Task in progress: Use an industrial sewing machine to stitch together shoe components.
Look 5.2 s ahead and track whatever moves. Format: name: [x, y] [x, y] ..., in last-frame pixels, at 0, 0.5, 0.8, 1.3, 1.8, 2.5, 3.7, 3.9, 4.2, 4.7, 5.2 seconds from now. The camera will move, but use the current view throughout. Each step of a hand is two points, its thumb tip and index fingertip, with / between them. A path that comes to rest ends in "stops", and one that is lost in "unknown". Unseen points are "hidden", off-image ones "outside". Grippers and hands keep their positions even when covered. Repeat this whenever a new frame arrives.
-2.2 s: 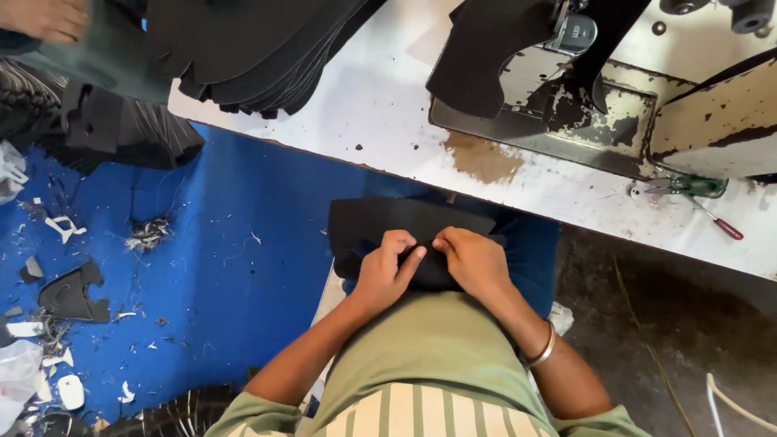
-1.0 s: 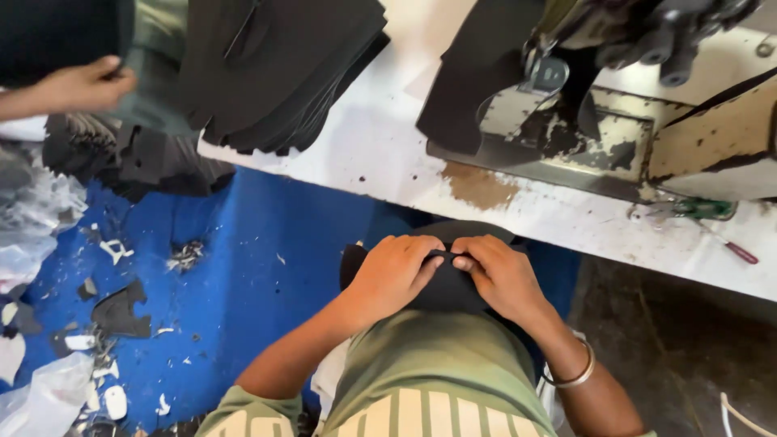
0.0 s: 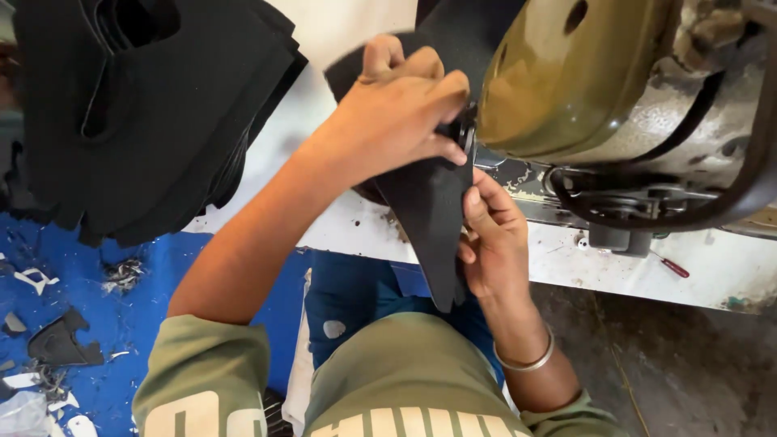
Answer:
black fabric shoe upper: [427, 188] [426, 157] [427, 138] [507, 174] [476, 195] [441, 181] [449, 192] [458, 182] [483, 209] [502, 188] [486, 201]
left hand: [460, 157]/[448, 110] [458, 114]/[437, 67] [366, 114]/[347, 105] [478, 172]/[466, 188] [457, 185]/[460, 185] [460, 207]/[460, 192] [481, 117]/[468, 104] [483, 107]/[482, 106] [446, 174]/[452, 173] [468, 175]/[493, 189] [439, 185]/[444, 191]
right hand: [474, 193]/[460, 174] [470, 172]/[493, 190] [468, 246]/[492, 196] [498, 233]/[507, 195] [506, 234]/[516, 206] [503, 275]/[491, 220] [493, 208]/[462, 187] [463, 249]/[466, 184] [493, 237]/[489, 223] [556, 207]/[516, 200] [486, 168]/[467, 171]

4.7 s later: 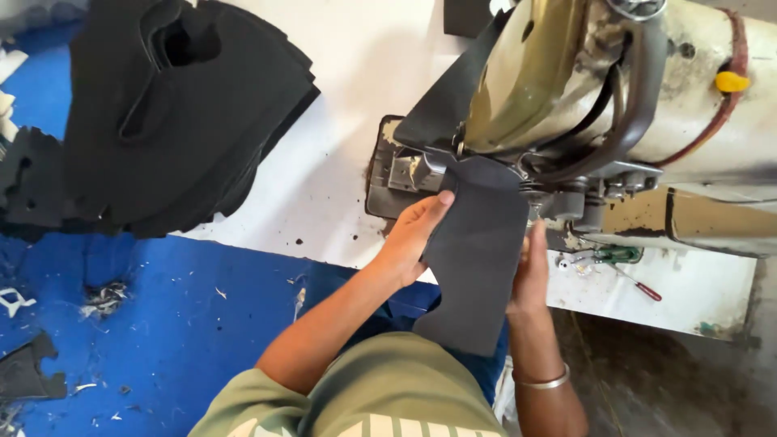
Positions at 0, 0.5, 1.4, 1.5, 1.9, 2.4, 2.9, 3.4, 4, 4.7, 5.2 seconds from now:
black fabric shoe upper: [474, 206] [459, 218] [464, 200] [465, 203] [439, 168] [417, 177] [420, 164] [421, 182] [420, 168] [436, 133] [436, 133]
black fabric shoe upper: [176, 115] [176, 115] [176, 115] [176, 115] [176, 115] [176, 115] [176, 115] [176, 115] [176, 115] [176, 115] [199, 71]
left hand: [444, 192]/[465, 205] [420, 199]/[424, 207] [462, 90]/[481, 76] [475, 88]/[493, 73] [510, 98]/[526, 78] outside [430, 172]/[427, 139] [439, 155]/[435, 125] [443, 138]/[437, 112] [285, 127]/[263, 101] [173, 118]/[138, 95]
right hand: [519, 225]/[486, 220] [460, 191]/[445, 193] [458, 176]/[451, 180] [464, 175]/[455, 177] [463, 174]/[441, 179] [464, 188]/[460, 205] [450, 193]/[451, 190] [450, 193]/[453, 192] [461, 202]/[460, 212] unknown

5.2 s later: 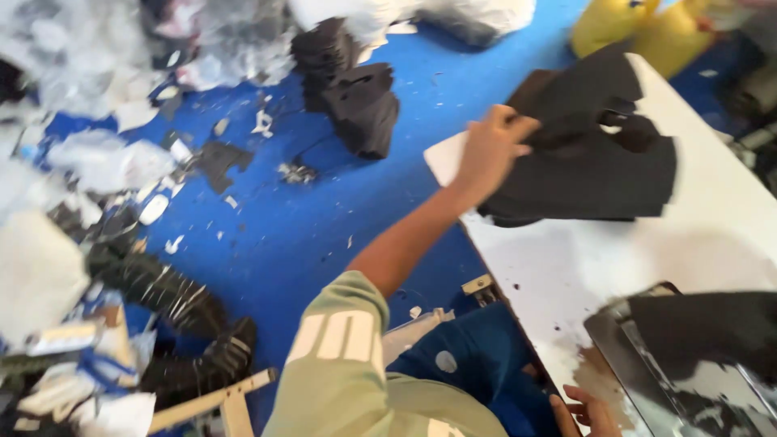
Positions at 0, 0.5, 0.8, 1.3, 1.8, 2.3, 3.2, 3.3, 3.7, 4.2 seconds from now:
black fabric shoe upper: [583, 146] [593, 361] [591, 348] [527, 378] [505, 388] [517, 390] [598, 423] [605, 414] [624, 377] [637, 360]
left hand: [531, 152]/[535, 126] [540, 409]/[557, 364] [529, 383]/[559, 362] [515, 406]/[518, 398] [498, 430]/[513, 412] [502, 430]/[503, 417] [675, 435]/[702, 404] [690, 426]/[723, 395] [691, 395]/[734, 364] [712, 367]/[746, 332]
right hand: [556, 402]/[571, 394] [608, 411]/[646, 417] [574, 405]/[591, 401] [527, 419]/[535, 413] [518, 411]/[517, 425] outside/[528, 427] outside/[642, 430] outside/[651, 423] [665, 426]/[660, 397] [678, 410]/[688, 425]

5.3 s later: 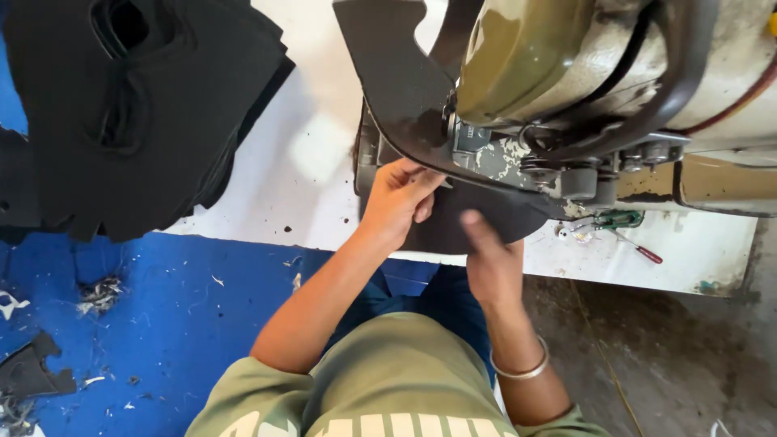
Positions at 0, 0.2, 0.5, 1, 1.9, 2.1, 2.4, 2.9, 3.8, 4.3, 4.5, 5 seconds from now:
black fabric shoe upper: [455, 176] [454, 190] [422, 174] [420, 172] [429, 177] [425, 182] [417, 164] [473, 192] [470, 200] [462, 191] [460, 197] [458, 212]
left hand: [444, 165]/[446, 174] [430, 170]/[437, 174] [410, 157]/[444, 158] [438, 185]/[438, 170] [436, 139]/[422, 110] [445, 109]/[435, 92] [440, 94]/[441, 96] [458, 170]/[459, 174] [458, 186]/[448, 187] [455, 105]/[442, 96] [449, 107]/[433, 87] [475, 64]/[485, 44]
right hand: [468, 220]/[481, 187] [474, 215]/[483, 194] [495, 241]/[476, 199] [490, 253]/[472, 199] [479, 193]/[440, 178] [473, 191]/[440, 170] [427, 224]/[441, 170] [489, 236]/[484, 228] [479, 166]/[462, 169] [482, 152]/[439, 152] [473, 156]/[444, 168] [471, 168]/[448, 174]

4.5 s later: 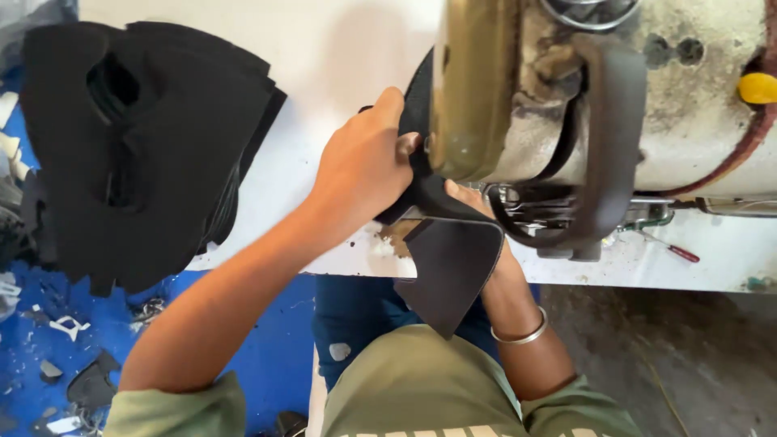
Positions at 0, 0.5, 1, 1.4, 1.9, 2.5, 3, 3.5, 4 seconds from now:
black fabric shoe upper: [447, 218] [448, 232] [428, 214] [392, 211] [404, 198] [408, 192] [405, 176] [375, 143] [375, 143]
black fabric shoe upper: [140, 146] [140, 146] [140, 146] [140, 146] [140, 146] [140, 146] [140, 146] [140, 146] [127, 180]
left hand: [411, 141]/[391, 124] [431, 95]/[439, 75] [469, 99]/[478, 69] [462, 50]/[456, 1] [399, 210]/[379, 167] [408, 173]/[397, 144] [410, 145]/[399, 117] [272, 217]/[252, 199] [84, 240]/[6, 240]
right hand: [448, 182]/[421, 196] [449, 193]/[428, 199] [446, 192]/[422, 200] [437, 192]/[430, 198] [439, 213]/[435, 208] [444, 206]/[444, 210] [756, 259]/outside [550, 205]/[557, 194] [462, 145]/[472, 129]

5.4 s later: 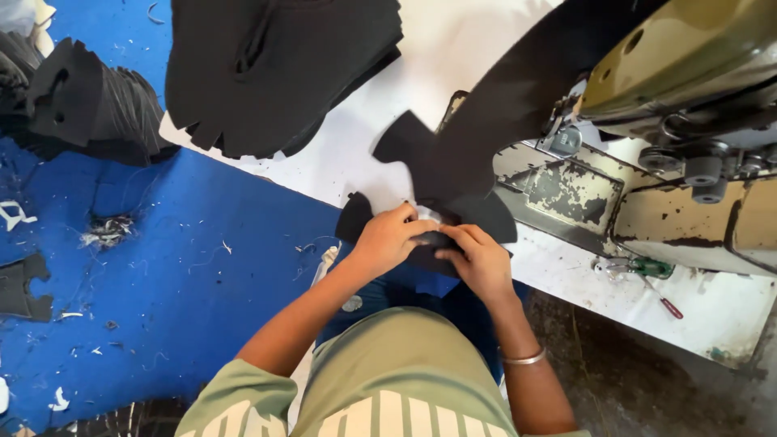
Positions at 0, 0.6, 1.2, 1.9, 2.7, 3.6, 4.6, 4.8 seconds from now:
black fabric shoe upper: [443, 218] [414, 249] [413, 252] [445, 279] [464, 183] [474, 139] [480, 174] [482, 171]
left hand: [424, 245]/[433, 224] [418, 268]/[403, 257] [419, 290]/[412, 276] [463, 256]/[459, 239] [526, 142]/[540, 85] [456, 139]/[448, 133] [502, 175]/[508, 167] [477, 128]/[515, 152]
right hand: [443, 249]/[448, 225] [433, 266]/[438, 266] [434, 284]/[439, 271] [478, 279]/[476, 256] [522, 189]/[514, 171] [488, 238]/[529, 186] [543, 235]/[546, 198] [549, 249]/[535, 195]

